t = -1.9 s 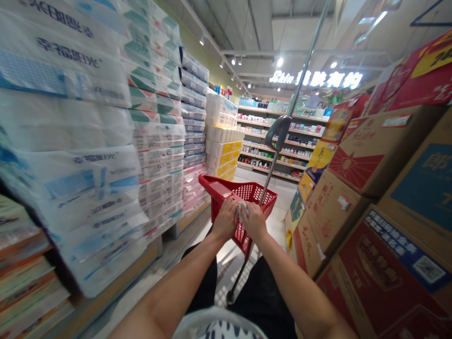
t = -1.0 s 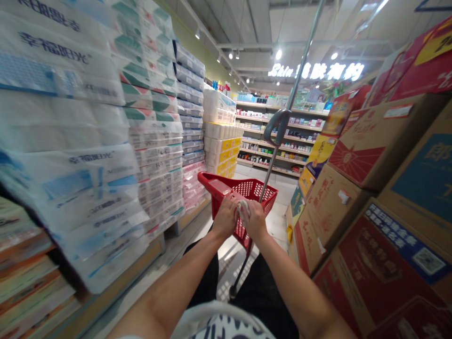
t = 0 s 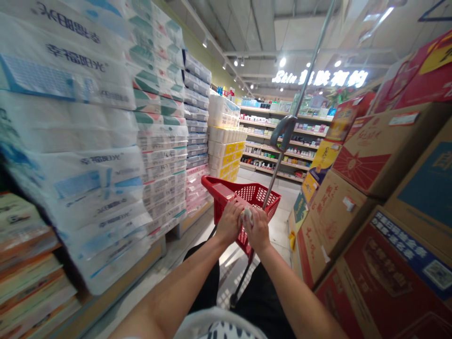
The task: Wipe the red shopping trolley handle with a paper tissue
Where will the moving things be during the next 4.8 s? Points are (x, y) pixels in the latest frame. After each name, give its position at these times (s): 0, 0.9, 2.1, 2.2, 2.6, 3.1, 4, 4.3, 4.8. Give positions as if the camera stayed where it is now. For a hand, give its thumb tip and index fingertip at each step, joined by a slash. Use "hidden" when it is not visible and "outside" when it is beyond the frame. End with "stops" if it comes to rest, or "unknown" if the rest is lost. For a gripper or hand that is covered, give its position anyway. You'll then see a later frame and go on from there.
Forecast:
white paper tissue: (248, 217) (249, 215) (247, 208) (246, 209) (248, 211) (251, 213) (245, 213) (236, 212) (245, 212)
left hand: (244, 215)/(246, 207) (243, 215)/(247, 208) (243, 215)/(247, 207) (243, 215)/(246, 207) (243, 215)/(246, 207) (243, 215)/(246, 208) (244, 216)/(249, 205) (231, 206)/(236, 201) (245, 214)/(247, 207)
right hand: (247, 214)/(248, 208) (248, 211)/(248, 209) (246, 205)/(246, 212) (248, 205)/(246, 211) (249, 208)/(247, 211) (254, 212)/(250, 209) (249, 218)/(245, 207) (239, 226)/(237, 209) (254, 220)/(248, 210)

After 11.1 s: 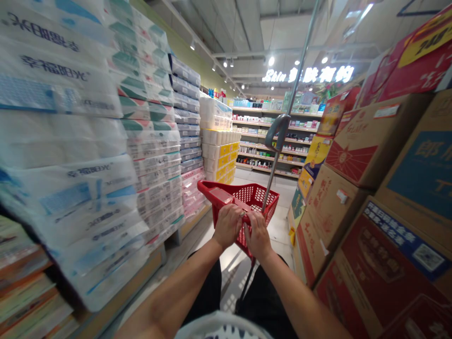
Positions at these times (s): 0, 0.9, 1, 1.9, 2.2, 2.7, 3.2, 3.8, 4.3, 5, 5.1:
white paper tissue: (244, 217) (240, 206) (240, 207) (247, 217) (240, 207) (249, 214) (243, 207) (241, 206) (250, 214) (258, 210) (256, 208)
left hand: (241, 216)/(243, 212) (240, 206)/(239, 204) (241, 211)/(242, 205) (242, 216)/(248, 208) (237, 210)/(242, 203) (244, 216)/(248, 208) (241, 212)/(245, 206) (239, 211)/(243, 204) (244, 215)/(248, 207) (253, 209)/(260, 201) (252, 208)/(258, 199)

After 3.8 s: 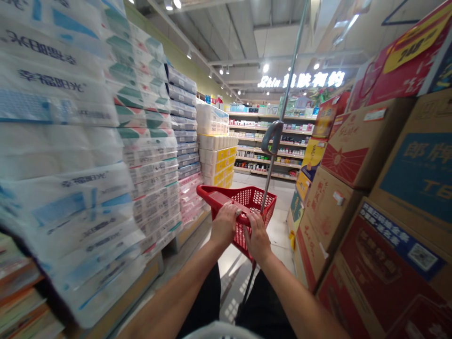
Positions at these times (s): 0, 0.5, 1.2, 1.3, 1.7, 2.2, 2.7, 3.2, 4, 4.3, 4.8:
white paper tissue: (239, 210) (248, 218) (255, 214) (254, 212) (254, 214) (252, 217) (246, 222) (241, 220) (240, 221) (236, 223) (236, 221)
left hand: (237, 216)/(241, 209) (242, 220)/(247, 211) (251, 213)/(257, 205) (249, 212)/(255, 203) (245, 223)/(250, 216) (239, 222)/(243, 215) (239, 223)/(243, 215) (236, 217)/(238, 217) (236, 214)/(234, 222) (230, 214)/(228, 224) (229, 213)/(226, 223)

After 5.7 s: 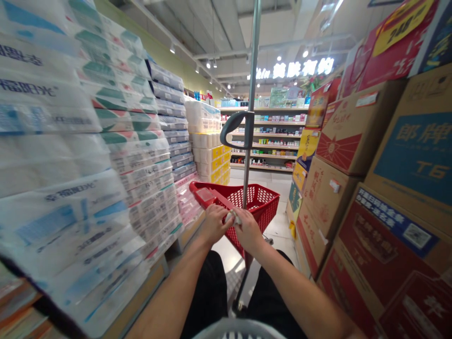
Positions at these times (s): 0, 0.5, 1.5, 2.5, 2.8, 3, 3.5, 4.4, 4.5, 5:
white paper tissue: (232, 218) (228, 218) (230, 219) (241, 211) (242, 215) (238, 219) (230, 205) (232, 215) (233, 208) (234, 216)
red shopping trolley: (240, 204) (241, 205) (241, 205) (240, 205) (238, 204) (241, 207) (249, 211) (259, 216) stops
left hand: (233, 216)/(230, 220) (231, 216)/(230, 220) (233, 215)/(230, 221) (237, 215)/(236, 215) (235, 213)/(234, 217) (230, 214)/(231, 220) (219, 212)/(218, 222) (225, 210)/(224, 218) stops
right hand: (237, 222)/(231, 208) (236, 212)/(230, 210) (240, 224)/(231, 213) (245, 215)/(236, 205) (244, 224)/(234, 209) (242, 226)/(231, 212) (237, 209)/(227, 196) (238, 218)/(225, 209) (239, 213)/(230, 201) (240, 218)/(227, 210)

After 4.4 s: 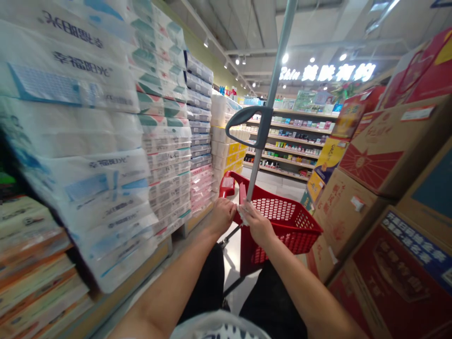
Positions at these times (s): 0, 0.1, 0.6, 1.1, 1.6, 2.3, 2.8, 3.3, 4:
white paper tissue: (244, 210) (246, 203) (245, 211) (244, 207) (250, 211) (251, 210) (245, 219) (250, 224) (250, 228)
right hand: (249, 214)/(238, 203) (250, 209)/(243, 195) (250, 215)/(240, 205) (249, 219)/(243, 205) (253, 222)/(242, 209) (252, 223)/(242, 215) (249, 223)/(241, 216) (243, 230)/(238, 226) (242, 234)/(236, 230)

